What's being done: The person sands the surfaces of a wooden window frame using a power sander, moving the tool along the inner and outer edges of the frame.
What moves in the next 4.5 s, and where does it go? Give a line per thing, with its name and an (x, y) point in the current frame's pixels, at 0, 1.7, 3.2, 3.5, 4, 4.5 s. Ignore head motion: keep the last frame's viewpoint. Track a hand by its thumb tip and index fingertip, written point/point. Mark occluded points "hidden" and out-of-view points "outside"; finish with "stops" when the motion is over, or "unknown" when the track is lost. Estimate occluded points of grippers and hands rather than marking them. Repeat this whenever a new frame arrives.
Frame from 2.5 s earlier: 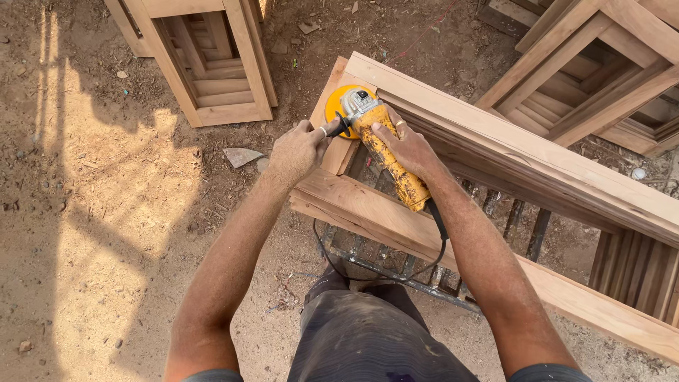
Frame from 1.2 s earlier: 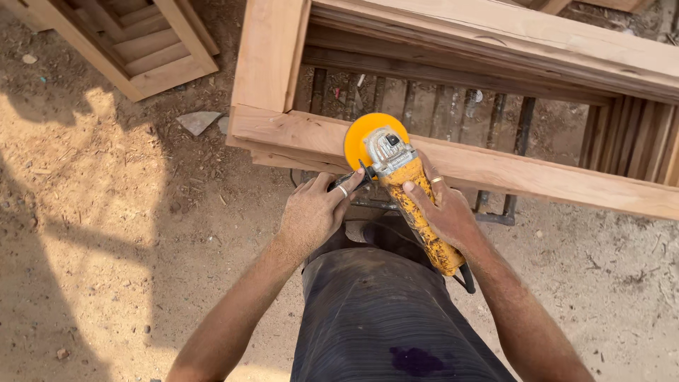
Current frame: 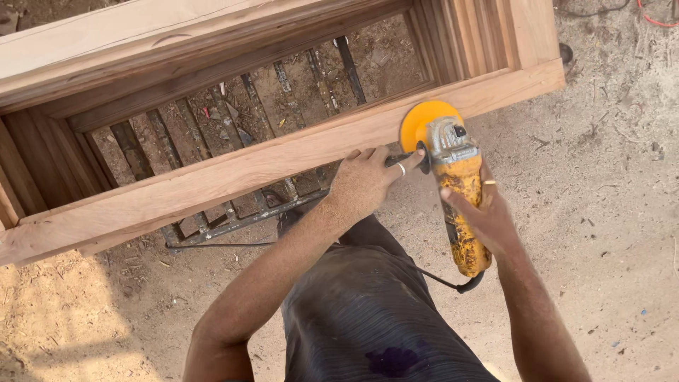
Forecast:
yellow corded power sander: (458, 186) hidden (478, 184) (468, 134) (443, 17) (388, 27)
left hand: (395, 186)/(422, 155) (251, 207)/(240, 209) (422, 156)/(457, 142) (413, 121)/(440, 98) outside (331, 14)/outside

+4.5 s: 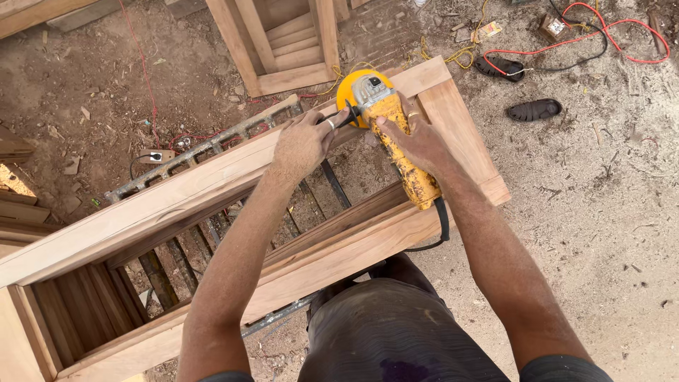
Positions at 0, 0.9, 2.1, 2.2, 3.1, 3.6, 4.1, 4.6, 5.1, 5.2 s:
yellow corded power sander: (388, 136) (420, 137) (442, 104) (444, 113) (453, 216) (495, 275) (478, 234) (415, 122) (435, 151) (440, 160)
left hand: (335, 134)/(346, 111) (366, 142)/(377, 117) (390, 99)/(407, 77) (388, 99)/(406, 77) (392, 200)/(417, 178) (428, 255)/(458, 234) (430, 218)/(449, 198) (365, 103)/(385, 87) (387, 126)/(407, 115) (387, 135)/(409, 122)
right hand: (378, 121)/(400, 91) (417, 132)/(437, 100) (442, 92)/(463, 68) (442, 89)/(463, 65) (450, 204)/(478, 182) (493, 267)/(516, 246) (479, 226)/(503, 205) (413, 106)/(439, 87) (436, 135)/(464, 117) (439, 144)/(465, 125)

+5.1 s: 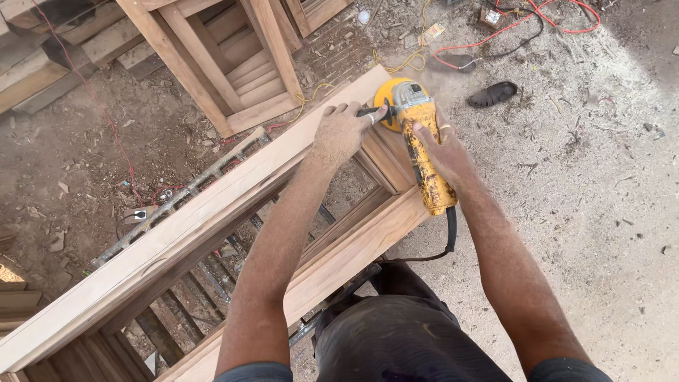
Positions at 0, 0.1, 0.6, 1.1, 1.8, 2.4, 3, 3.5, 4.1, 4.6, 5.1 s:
yellow corded power sander: (420, 140) (426, 147) (444, 191) (479, 230) (523, 271) (513, 247) (506, 248) (333, 297) (271, 333) (448, 251) (528, 210)
left hand: (368, 126)/(385, 111) (370, 134)/(388, 117) (386, 177)/(409, 157) (424, 221)/(446, 198) (464, 259)/(489, 238) (458, 240)/(484, 218) (438, 250)/(467, 225) (289, 326)/(285, 299) (245, 374)/(233, 355) (389, 281)/(393, 250) (458, 234)/(474, 195)
right hand: (417, 124)/(440, 101) (421, 132)/(443, 109) (440, 178)/(461, 152) (481, 223)/(502, 196) (527, 267)/(545, 241) (517, 245)/(533, 218) (504, 248)/(508, 214) (335, 296)/(345, 248) (270, 362)/(263, 300) (443, 257)/(445, 202) (526, 210)/(535, 164)

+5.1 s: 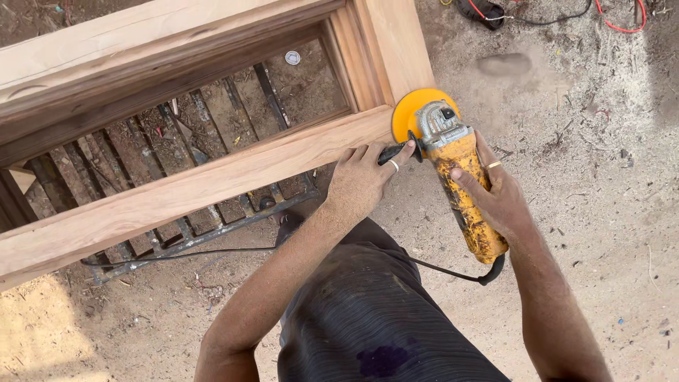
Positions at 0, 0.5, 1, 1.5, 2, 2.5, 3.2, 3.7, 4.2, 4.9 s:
yellow corded power sander: (456, 175) (493, 200) (396, 147) (384, 2) outside (58, 61) (153, 41) (221, 10) outside (177, 12)
left hand: (386, 180)/(413, 144) (429, 182)/(462, 156) (335, 140)/(361, 109) outside outside outside (97, 55)/(86, 16) (163, 15)/outside outside (119, 20)/outside
right hand: (454, 172)/(480, 135) (491, 195)/(519, 167) (396, 140)/(424, 110) outside outside (28, 47)/(53, 2) (120, 22)/outside outside outside outside

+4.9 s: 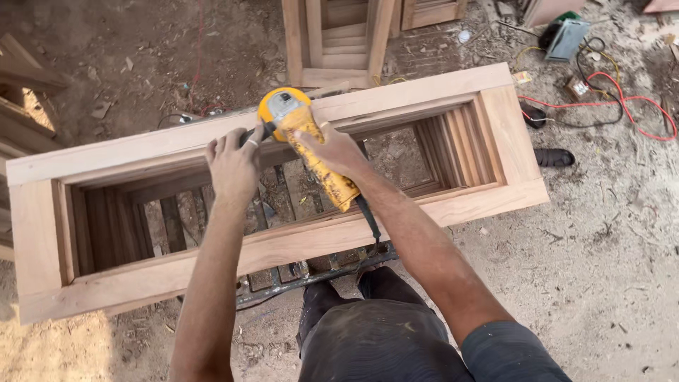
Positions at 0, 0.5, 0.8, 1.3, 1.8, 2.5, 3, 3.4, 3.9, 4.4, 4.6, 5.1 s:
yellow corded power sander: (306, 143) (410, 136) (462, 131) (481, 145) (493, 185) (530, 231) (536, 284) (546, 247) (477, 247) (310, 257) (266, 264) (417, 244)
left hand: (259, 147)/(265, 123) (362, 122)/(375, 101) (419, 106)/(435, 90) (441, 118)/(460, 101) (445, 159)/(471, 142) (480, 200)/(510, 186) (478, 256)/(512, 241) (493, 225)/(524, 209) (418, 241)/(440, 217) (258, 281)/(262, 253) (223, 287)/(220, 263) (364, 260)/(375, 229)
right hand: (302, 133)/(324, 116) (409, 123)/(429, 107) (466, 114)/(485, 102) (489, 124)/(506, 112) (504, 169)/(521, 160) (542, 217)/(556, 205) (545, 273)/(557, 256) (556, 240)/(569, 224) (480, 237)/(490, 209) (306, 254)/(327, 238) (260, 263)/(272, 219) (421, 240)/(434, 204)

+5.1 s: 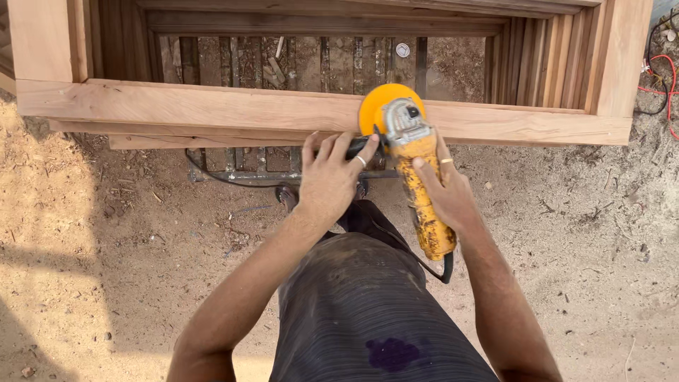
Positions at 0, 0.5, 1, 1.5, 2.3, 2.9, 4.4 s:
yellow corded power sander: (415, 168) (506, 199) (276, 175) (141, 162) (153, 31) (247, 36) (497, 113)
left hand: (353, 171)/(375, 139) (473, 163)/(501, 149) (228, 191)/(228, 157) (97, 198)/(73, 164) (82, 34)/outside (171, 21)/outside (462, 68)/(492, 58)
right hand: (420, 163)/(444, 133) (520, 182)/(519, 163) (267, 163)/(274, 126) (125, 154)/(138, 106) (116, 3)/outside (232, 5)/(274, 7) (514, 92)/(527, 86)

